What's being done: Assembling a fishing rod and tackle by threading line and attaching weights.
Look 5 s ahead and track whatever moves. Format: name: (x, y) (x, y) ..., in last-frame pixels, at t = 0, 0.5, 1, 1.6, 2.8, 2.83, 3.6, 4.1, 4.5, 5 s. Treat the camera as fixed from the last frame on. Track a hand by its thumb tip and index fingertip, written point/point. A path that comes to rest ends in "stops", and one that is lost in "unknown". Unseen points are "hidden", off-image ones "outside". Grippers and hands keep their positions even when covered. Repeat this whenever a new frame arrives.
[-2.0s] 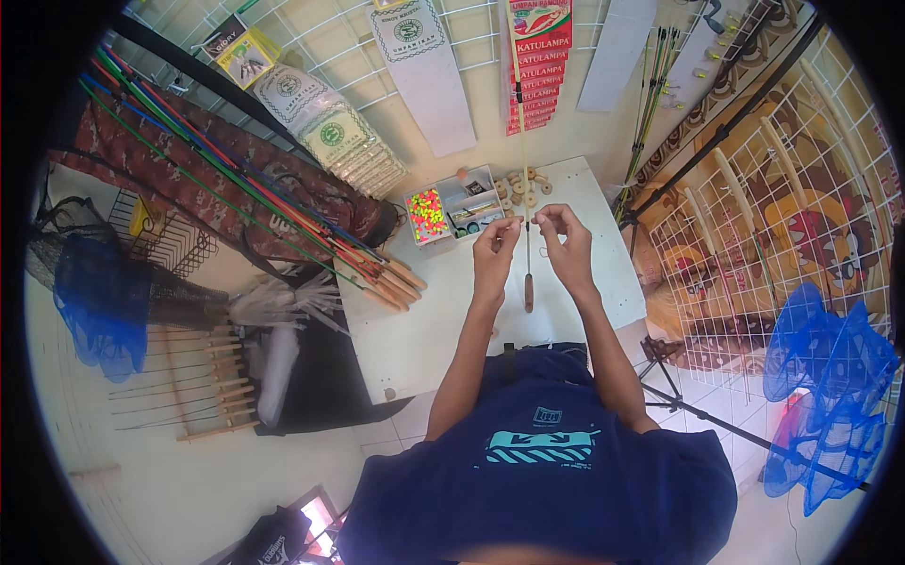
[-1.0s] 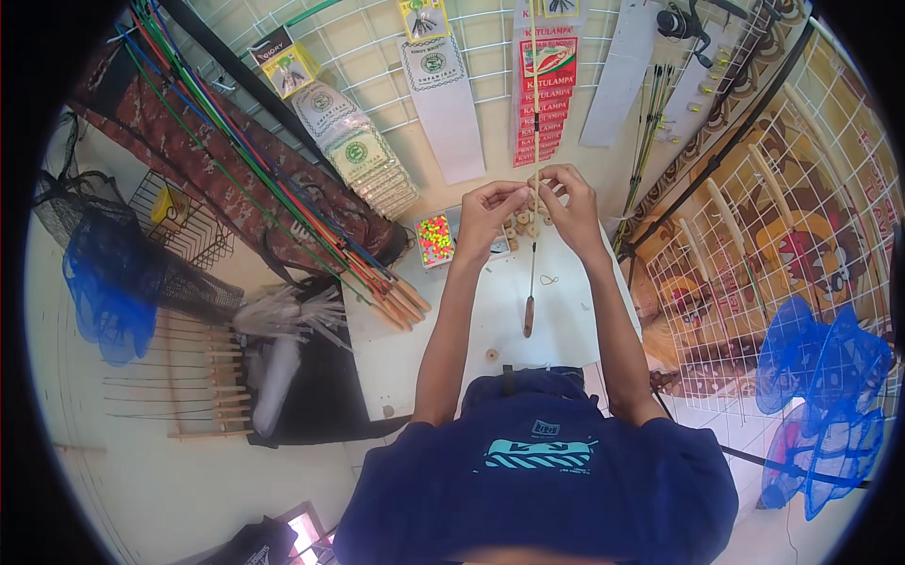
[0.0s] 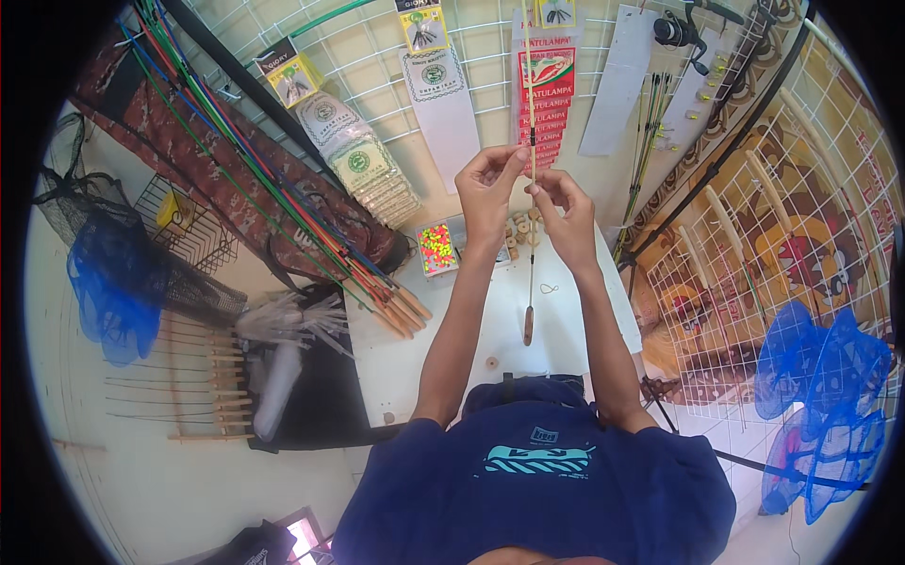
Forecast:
pale yellow fishing rod with wooden handle: (533, 181) (534, 180) (532, 180) (531, 181) (534, 181) (534, 182) (535, 179) (534, 174) (526, 171) (532, 153)
right hand: (533, 189)/(532, 175) (533, 190)/(532, 177) (530, 190)/(531, 178) (532, 191)/(530, 179) (532, 190)/(529, 176) (532, 190)/(528, 176) (534, 190)/(531, 177) (534, 190)/(530, 175) (541, 173)/(539, 160) (541, 146)/(542, 139)

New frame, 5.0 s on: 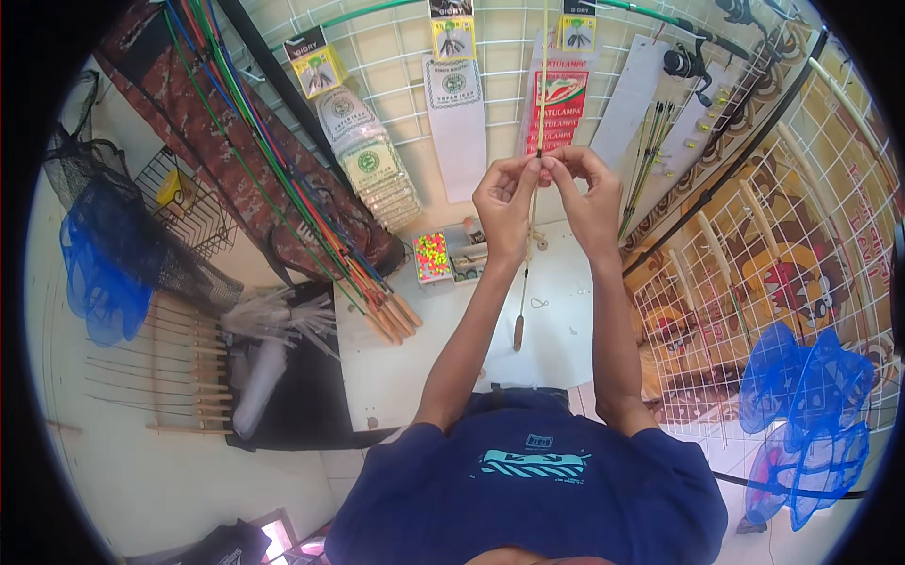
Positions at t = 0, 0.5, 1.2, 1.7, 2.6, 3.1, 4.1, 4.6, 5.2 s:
pale yellow fishing rod with wooden handle: (537, 169) (533, 158) (561, 160) (574, 162) (544, 198) (543, 237) (543, 253) stops
left hand: (535, 163)/(532, 159) (547, 175)/(538, 157) (568, 193)/(558, 180) (578, 200)/(568, 181) (531, 226)/(528, 206) (491, 296)/(488, 283) (478, 314)/(479, 298) stops
right hand: (548, 163)/(550, 157) (591, 60)/(593, 58) (591, 5)/(615, 4) outside/(633, 3) (657, 145)/(654, 133) (600, 222)/(602, 209) stops

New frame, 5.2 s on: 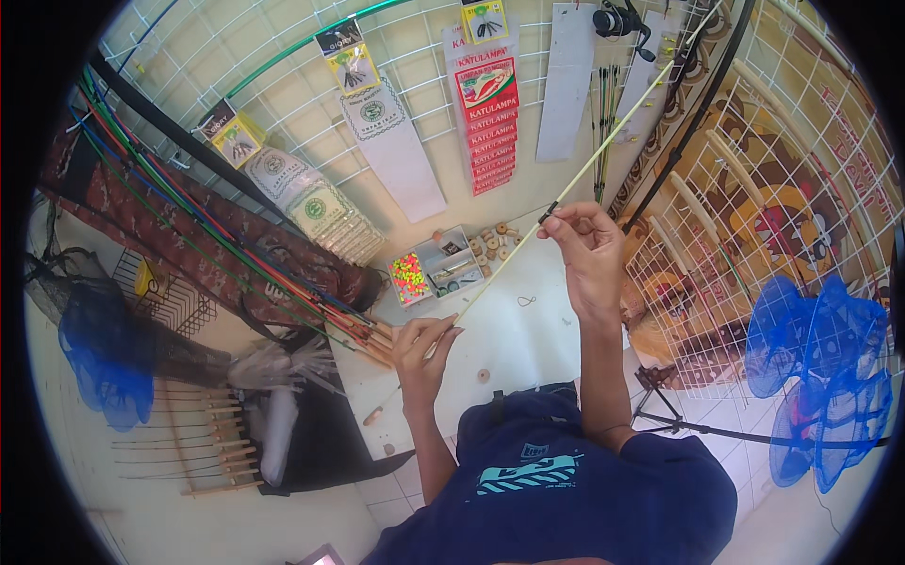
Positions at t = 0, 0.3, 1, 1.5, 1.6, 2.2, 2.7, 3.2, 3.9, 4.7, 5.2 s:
pale yellow fishing rod with wooden handle: (509, 260) (505, 265) (501, 263) (516, 272) (516, 273) (526, 262) (540, 282) (546, 286) (543, 294) (518, 288) (500, 290)
left hand: (457, 334)/(452, 318) (453, 337)/(446, 321) (498, 286)/(488, 262) (506, 294)/(499, 280) (505, 298)/(499, 282) (504, 297)/(501, 280) (525, 299)/(526, 286) (531, 305)/(530, 295) (534, 304)/(531, 305) (505, 309)/(502, 313) (475, 318)/(477, 320)
right hand: (550, 224)/(555, 212) (549, 226)/(551, 217) (544, 226)/(548, 218) (551, 246)/(551, 238) (555, 247)/(554, 239) (625, 190)/(618, 184) (656, 198)/(655, 187) (673, 205)/(666, 187) (662, 203)/(662, 194) (614, 210)/(614, 205) (580, 219)/(576, 216)

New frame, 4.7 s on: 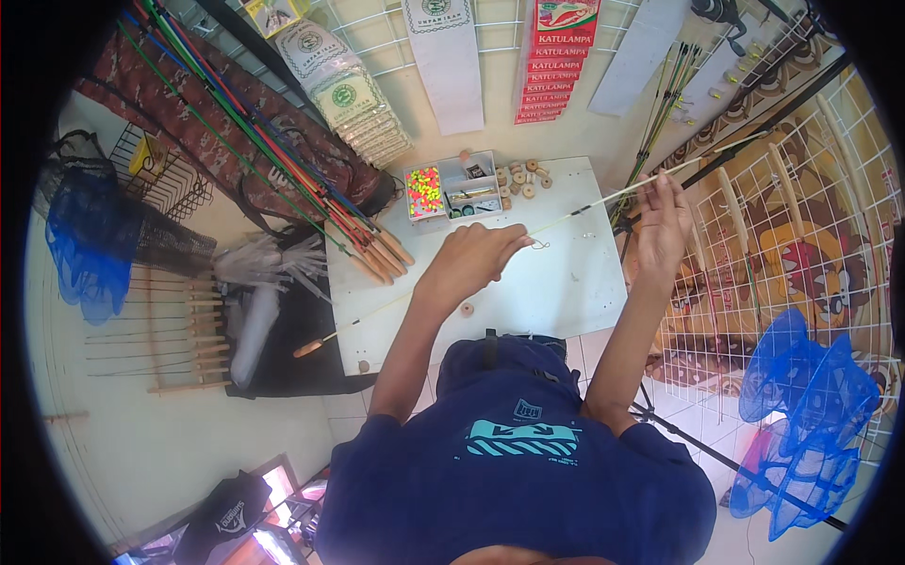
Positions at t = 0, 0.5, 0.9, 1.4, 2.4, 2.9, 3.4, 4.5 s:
pale yellow fishing rod with wooden handle: (544, 227) (525, 224) (530, 230) (531, 226) (593, 195) (603, 180) (600, 183) (610, 186)
left hand: (526, 245)/(520, 249) (491, 247)/(491, 250) (485, 257)/(488, 256) (481, 255)/(487, 253) (614, 201)/(609, 182) (609, 185)/(608, 177) (608, 189)/(606, 180) (608, 194)/(607, 185)
right hand: (663, 181)/(663, 177) (627, 178)/(624, 173) (638, 182)/(634, 176) (651, 175)/(650, 168) (643, 172)/(650, 162) (643, 172)/(651, 160) (653, 173)/(664, 168) (655, 176)/(667, 159)

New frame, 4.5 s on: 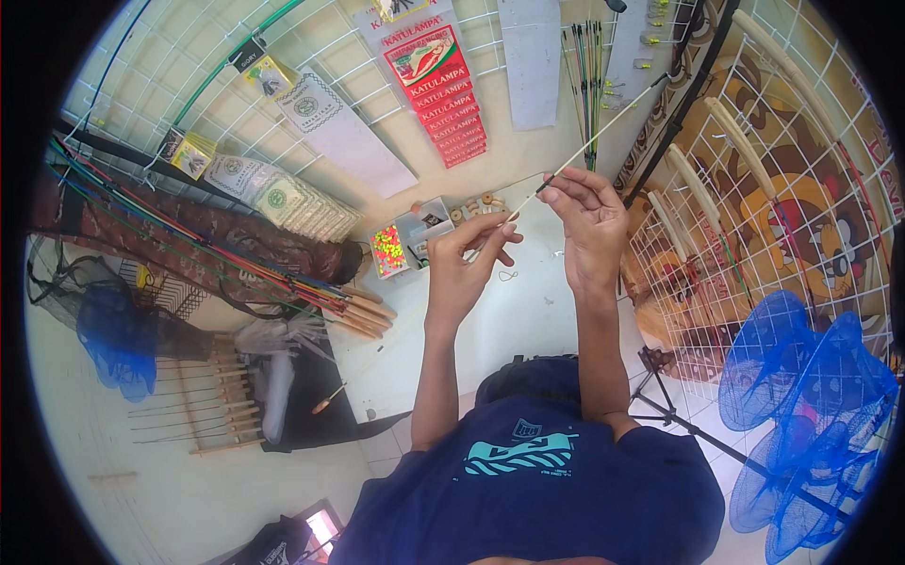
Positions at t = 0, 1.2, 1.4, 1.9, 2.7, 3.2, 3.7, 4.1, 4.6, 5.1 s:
pale yellow fishing rod with wooden handle: (506, 222) (491, 264) (465, 268) (442, 284) (442, 274) (434, 272) (436, 268) (426, 266) stops
small wooden spool of fishing line: (421, 359) (421, 359) (421, 359) (421, 359) (433, 353) (462, 343) (474, 337) (478, 334) hidden hidden
left hand: (509, 229)/(511, 218) (519, 256)/(521, 229) (452, 264)/(442, 240) (431, 365)/(423, 356) (453, 349)/(443, 350) (465, 345)/(467, 342) (485, 333)/(482, 331) (497, 329)/(482, 325) (479, 317)/(481, 312) (485, 345)/(459, 329)
right hand: (550, 196)/(565, 169) (589, 176)/(586, 153) (596, 170)/(591, 153) (590, 157)/(582, 140) (576, 143)/(572, 128) (560, 139)/(557, 122) (559, 136)/(555, 121) (558, 135)/(554, 119) (562, 137)/(557, 119) (566, 139)/(560, 122)

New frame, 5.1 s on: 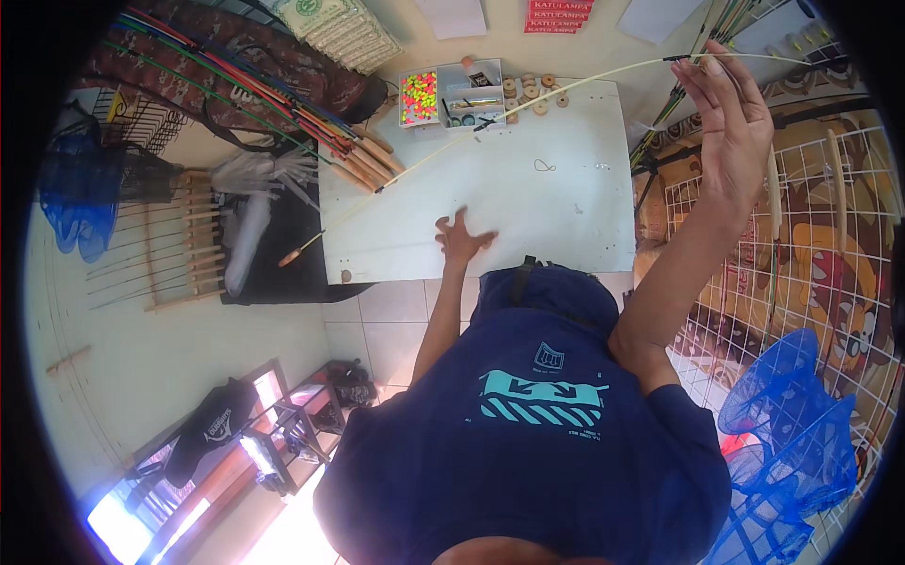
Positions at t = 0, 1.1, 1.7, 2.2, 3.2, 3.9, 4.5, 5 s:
pale yellow fishing rod with wooden handle: (484, 126) (482, 133) (493, 140) (487, 144) (598, 117) (601, 117) (599, 120) (602, 124)
small wooden spool of fishing line: hidden (501, 225) (505, 215) (510, 216) (530, 224) stops
left hand: (489, 232)/(466, 207) (475, 209)/(475, 201) (517, 214)/(506, 210) (539, 227)/(532, 228) (621, 117)/(623, 109) (616, 119)/(615, 111) (615, 121)/(615, 114) (614, 127)/(616, 117)
right hand: (711, 67)/(705, 48) (713, 74)/(707, 54) (721, 95)/(717, 72) (718, 96)/(715, 79) (797, 96)/(804, 96) (799, 105)/(816, 120) stops

